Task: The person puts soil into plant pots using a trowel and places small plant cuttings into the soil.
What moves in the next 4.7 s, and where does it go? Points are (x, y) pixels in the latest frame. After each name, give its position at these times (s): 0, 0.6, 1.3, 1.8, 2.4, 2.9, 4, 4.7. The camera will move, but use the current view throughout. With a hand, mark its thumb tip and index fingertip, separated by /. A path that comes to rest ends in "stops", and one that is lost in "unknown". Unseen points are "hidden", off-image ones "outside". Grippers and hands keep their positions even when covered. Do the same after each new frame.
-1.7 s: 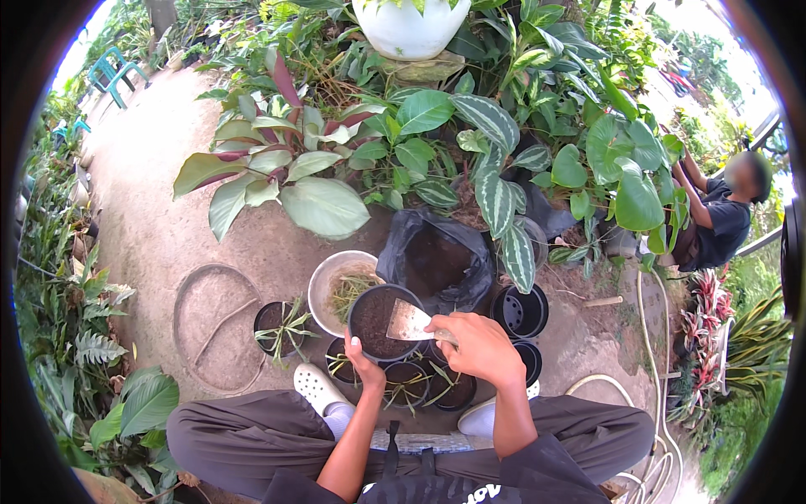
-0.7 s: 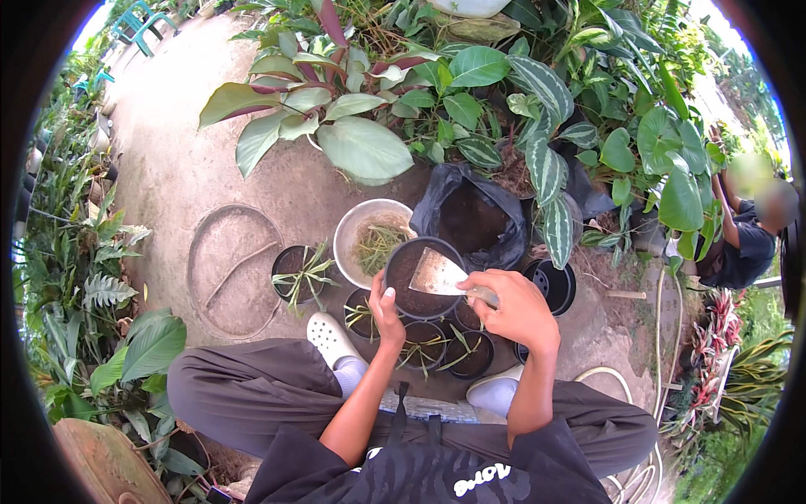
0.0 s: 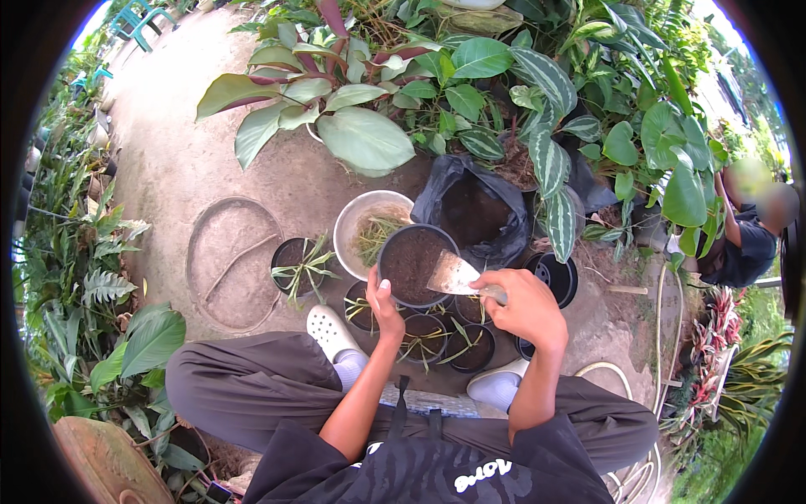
metal trowel with wooden handle: (466, 280) (462, 280) (497, 253) (487, 246) (489, 244) (481, 246) stops
black plastic pot filled with soil: (418, 266) (426, 272) (419, 269) (403, 265) (408, 268) (417, 270) (330, 256) (344, 255)
left hand: (384, 281)/(386, 261) (391, 286)/(395, 266) (384, 284)/(385, 265) (366, 282)/(364, 265) (370, 282)/(365, 267) (377, 277)/(387, 263) (308, 290)/(310, 284) (319, 289)/(317, 276)
right hand: (492, 302)/(481, 286) (486, 302)/(475, 286) (516, 282)/(507, 264) (488, 259)/(490, 245) (498, 258)/(506, 247) (472, 233)/(446, 234) (390, 230)/(382, 224) (406, 226)/(412, 202)

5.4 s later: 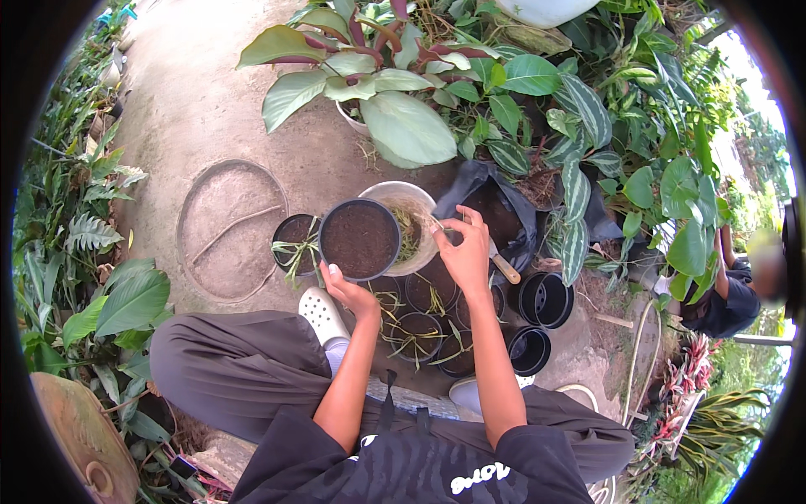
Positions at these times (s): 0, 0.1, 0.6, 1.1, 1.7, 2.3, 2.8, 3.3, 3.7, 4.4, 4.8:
black plastic pot filled with soil: (360, 239) (366, 240) (388, 246) (392, 248) (396, 249) (457, 282) (462, 288) (462, 289) (462, 291) (443, 274) (449, 278)
small green plant cutting: (428, 222) (440, 226) (471, 249) (481, 258) (496, 279) (471, 286) (469, 289) (468, 286) (463, 291) stops
left hand: (328, 268)/(329, 253) (333, 268)/(336, 252) (348, 267)/(357, 251) unknown
right hand: (435, 231)/(441, 223) (446, 233)/(450, 227) (483, 249)/(478, 243) (491, 259)/(491, 255) (504, 263)/(502, 257) (458, 286)/(459, 279) (459, 288)/(462, 282) (458, 286)/(462, 279) (458, 291)/(461, 288) (481, 288)/(477, 274) (501, 247)/(462, 238)

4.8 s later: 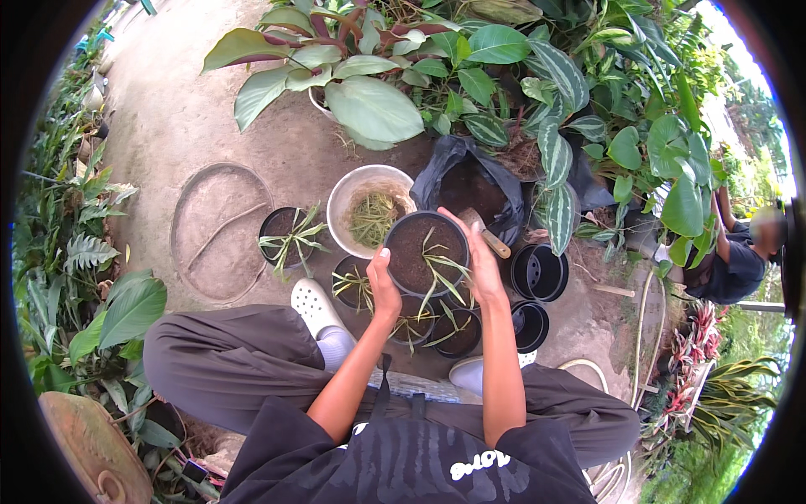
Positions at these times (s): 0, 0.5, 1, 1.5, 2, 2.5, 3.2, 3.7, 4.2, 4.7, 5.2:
metal trowel with wooden handle: (487, 236) (487, 236) (487, 236) (487, 236) (487, 236) (487, 236) (487, 236) (487, 236) (487, 236) (491, 224) (465, 176)
black plastic pot filled with soil: (426, 255) (427, 256) (455, 273) (418, 291) (402, 291) stops
small green plant cutting: (440, 265) (440, 271) (463, 284) (424, 305) (409, 311) stops
empty black plastic pot: (529, 325) (529, 325) (529, 325) (529, 325) (529, 325) (529, 325) (535, 325) (547, 329) (515, 273) (402, 211) (388, 209)
left hand: (379, 250)/(394, 245) (381, 245)/(398, 245) (420, 253)/(434, 261) (379, 266)/(379, 269) (369, 255)/(365, 269) (381, 252)/(370, 255) (506, 308)/(502, 303) (508, 323)/(500, 314) (443, 255)/(430, 248) (341, 230)/(358, 210) (335, 233)/(352, 213)
right hand: (479, 219)/(440, 214) (484, 217)/(450, 214) (499, 260)/(472, 257) (444, 275)/(431, 269) (413, 280)/(417, 269) (438, 275)/(435, 268) (537, 322)/(543, 320) (541, 331)/(548, 325) (509, 272)/(512, 287) (478, 244)/(483, 224) (459, 197)/(457, 183)

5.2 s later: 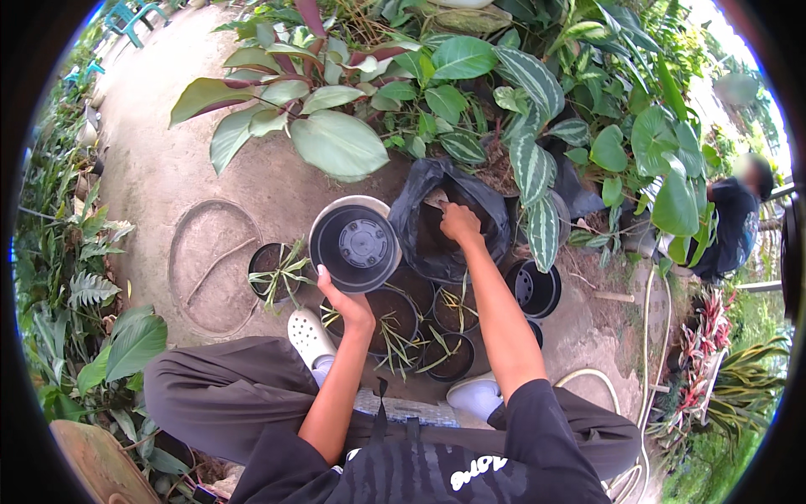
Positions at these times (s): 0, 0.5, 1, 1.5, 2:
metal trowel with wooden handle: (441, 202) (444, 220) (437, 206) (458, 238) (478, 257)
right hand: (445, 219)/(442, 205) (449, 234)/(450, 222) (438, 228)/(437, 208) (460, 253)/(461, 239) (484, 267)/(479, 256)

